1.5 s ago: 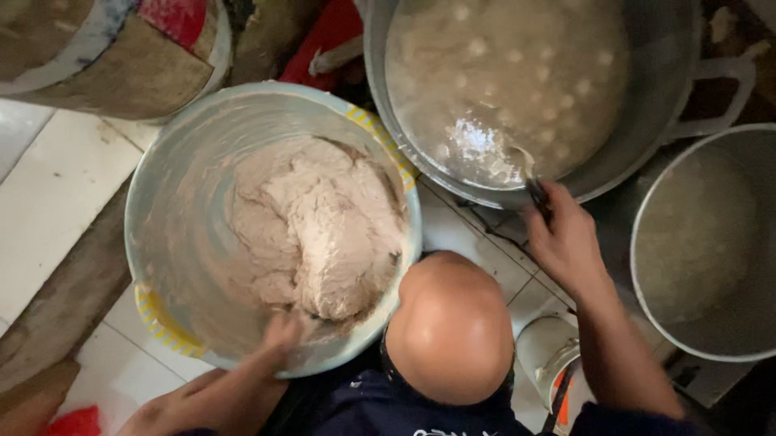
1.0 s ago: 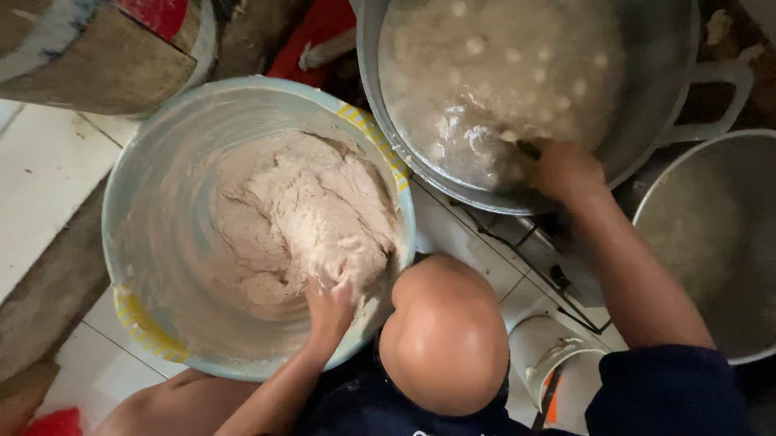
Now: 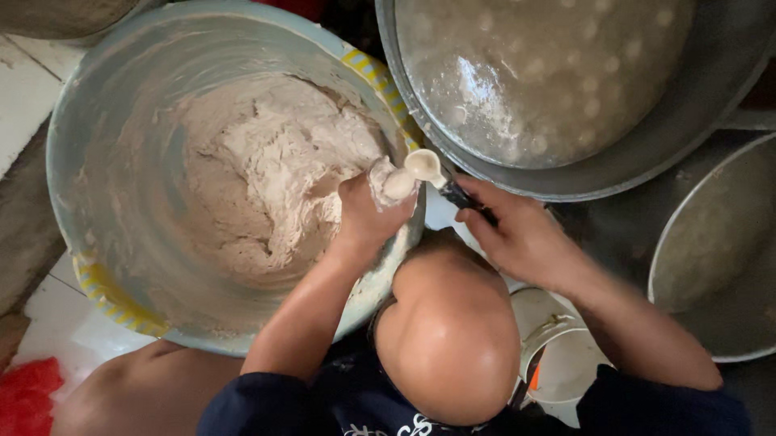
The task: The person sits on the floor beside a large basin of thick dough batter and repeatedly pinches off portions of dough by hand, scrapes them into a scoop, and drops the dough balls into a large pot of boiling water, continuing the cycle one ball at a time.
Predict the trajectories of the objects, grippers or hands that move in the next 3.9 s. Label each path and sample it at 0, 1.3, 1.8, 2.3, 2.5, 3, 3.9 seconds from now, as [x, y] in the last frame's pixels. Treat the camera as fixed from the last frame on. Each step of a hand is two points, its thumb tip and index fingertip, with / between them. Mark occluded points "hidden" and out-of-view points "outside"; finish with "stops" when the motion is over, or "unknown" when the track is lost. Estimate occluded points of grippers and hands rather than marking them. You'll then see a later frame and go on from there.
white scoop with black handle: [445, 185] [448, 181] [555, 112] [446, 181] [431, 195] [523, 138] [493, 114]
left hand: [414, 189]/[404, 176] [383, 163]/[358, 145] [385, 161]/[370, 160] [419, 180]/[408, 168] [413, 176]/[403, 172] [401, 162]/[394, 163] [387, 202]/[347, 223]
right hand: [464, 212]/[453, 178] [471, 209]/[454, 184] [561, 136]/[570, 102] [465, 208]/[459, 182] [456, 221]/[446, 198] [535, 168]/[540, 137] [505, 144]/[499, 114]

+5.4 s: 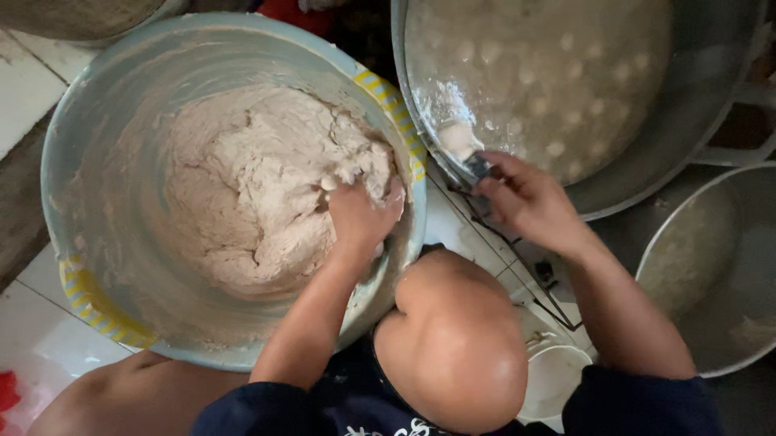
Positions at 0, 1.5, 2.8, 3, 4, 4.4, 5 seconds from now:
white scoop with black handle: [472, 160] [452, 163] [491, 89] [436, 177] [434, 179] [424, 164] [492, 46]
left hand: [396, 180]/[383, 164] [404, 171]/[392, 165] [401, 162]/[393, 166] [411, 177]/[397, 172] [411, 175]/[396, 171] [353, 157]/[333, 147] [394, 169]/[385, 165]
right hand: [490, 185]/[479, 158] [475, 193]/[469, 163] [505, 131]/[502, 108] [459, 203]/[454, 173] [459, 207]/[454, 174] [455, 190]/[439, 166] [510, 76]/[511, 46]

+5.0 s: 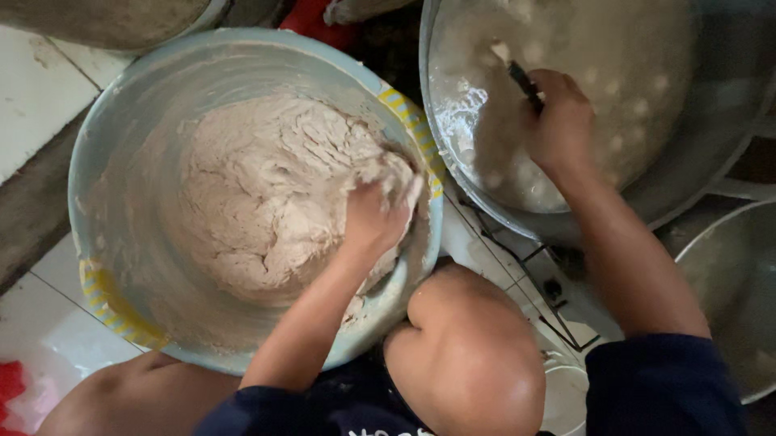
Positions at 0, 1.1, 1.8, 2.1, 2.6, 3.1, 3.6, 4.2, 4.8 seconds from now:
white scoop with black handle: [514, 70] [495, 148] [440, 219] [502, 157] [579, 112] [458, 206] [503, 167] [453, 209] [532, 119]
left hand: [410, 185]/[401, 181] [411, 180]/[405, 172] [426, 207]/[415, 196] [396, 205]/[349, 217] [415, 190]/[402, 196] [436, 205]/[422, 196] [414, 188]/[399, 177] [430, 203]/[418, 195] [364, 113]/[324, 103]
right hand: [530, 100]/[533, 71] [510, 169]/[507, 136] [459, 248]/[445, 213] [518, 194]/[508, 158] [573, 144]/[592, 112] [479, 237]/[470, 204] [519, 203]/[516, 164] [470, 242]/[464, 202] [531, 145]/[531, 112]

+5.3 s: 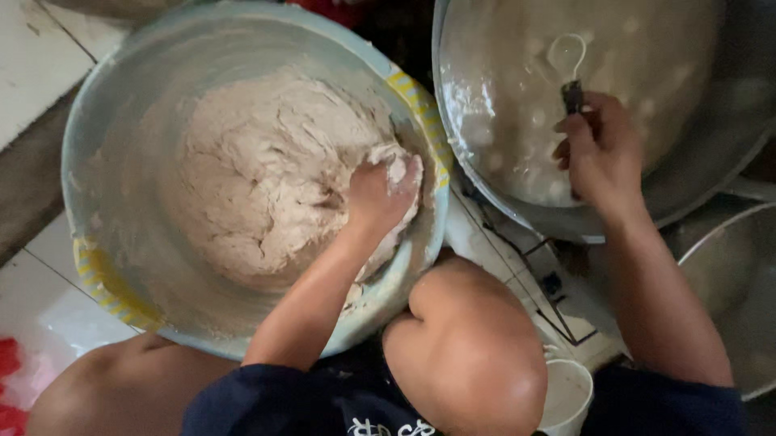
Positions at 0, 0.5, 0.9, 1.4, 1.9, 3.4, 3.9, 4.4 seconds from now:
white scoop with black handle: [570, 82] [442, 205] [512, 145] [460, 194] [492, 160] [478, 180] [485, 180] [467, 196]
left hand: [412, 164]/[405, 164] [427, 195]/[420, 183] [414, 166]/[408, 168] [438, 193]/[422, 183] [403, 206]/[371, 215] [419, 178]/[402, 169] [429, 178]/[417, 189] [426, 187]/[413, 175]
right hand: [571, 123]/[572, 104] [471, 230]/[458, 206] [532, 175]/[530, 150] [482, 227]/[477, 196] [510, 188]/[501, 169] [502, 212]/[491, 188] [512, 210]/[505, 182] [491, 224]/[478, 197]

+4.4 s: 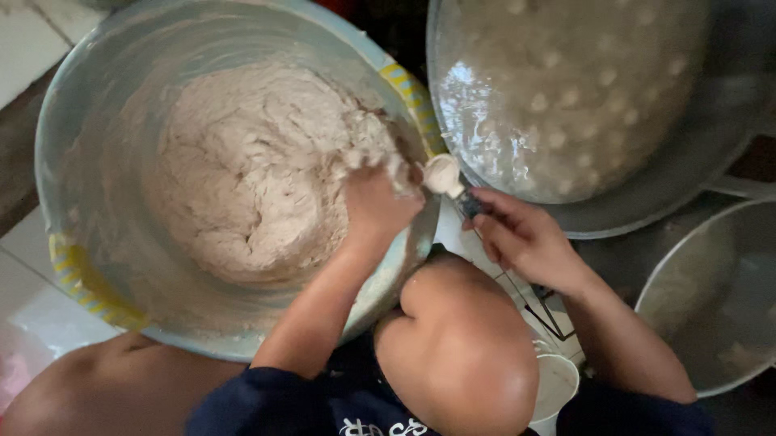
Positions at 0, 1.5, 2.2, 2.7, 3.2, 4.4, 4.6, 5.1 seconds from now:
white scoop with black handle: [458, 193] [510, 147] [600, 128] [570, 197] [554, 193] [500, 218] [497, 220] [499, 210]
mass of thick beige dough: [269, 172] [287, 177] [304, 176] [302, 175] [299, 174] [272, 142] [265, 134] [280, 159]
left hand: [417, 183]/[405, 171] [285, 184]/[232, 185] [277, 103]/[273, 98] [251, 235]/[243, 239] [322, 196]/[330, 176] [315, 226]/[327, 192] [284, 211]/[288, 185] [301, 194]/[298, 196]
right hand: [482, 221]/[470, 193] [525, 176]/[519, 155] [599, 164]/[611, 152] [566, 228]/[581, 202] [551, 226]/[567, 197] [481, 249]/[502, 225] [478, 247]/[498, 224] [491, 237]/[515, 210]

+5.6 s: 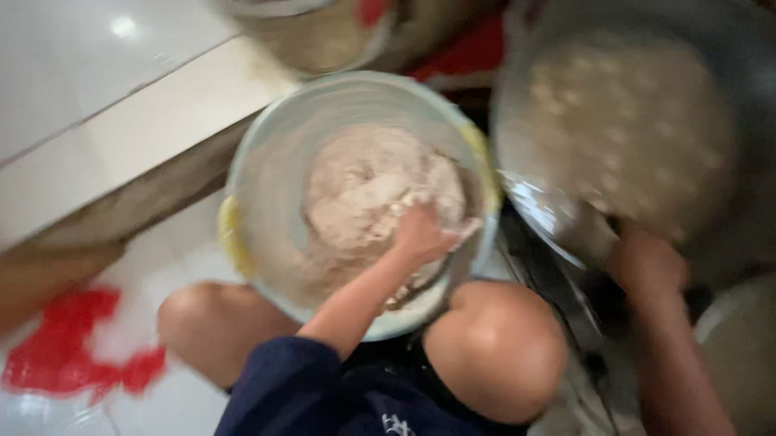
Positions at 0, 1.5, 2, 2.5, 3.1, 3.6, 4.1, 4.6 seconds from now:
white scoop with black handle: hidden [570, 222] [501, 247] [576, 216] [622, 212] [514, 242] [542, 227] [527, 238]
mass of thick beige dough: [382, 208] [377, 209] [379, 206] [370, 219] [383, 200] stops
left hand: [463, 230]/[436, 207] [469, 223]/[449, 222] [486, 244]/[478, 233] [345, 260]/[323, 263] [468, 260]/[458, 250] [489, 241]/[473, 236] [472, 231]/[450, 224] [484, 232]/[469, 240]
right hand: [621, 243]/[621, 222] [579, 250]/[585, 223] [516, 274]/[513, 246] [581, 245]/[581, 218] [626, 236]/[638, 211] [528, 269]/[523, 246] [551, 254]/[549, 227] [541, 264]/[539, 240]

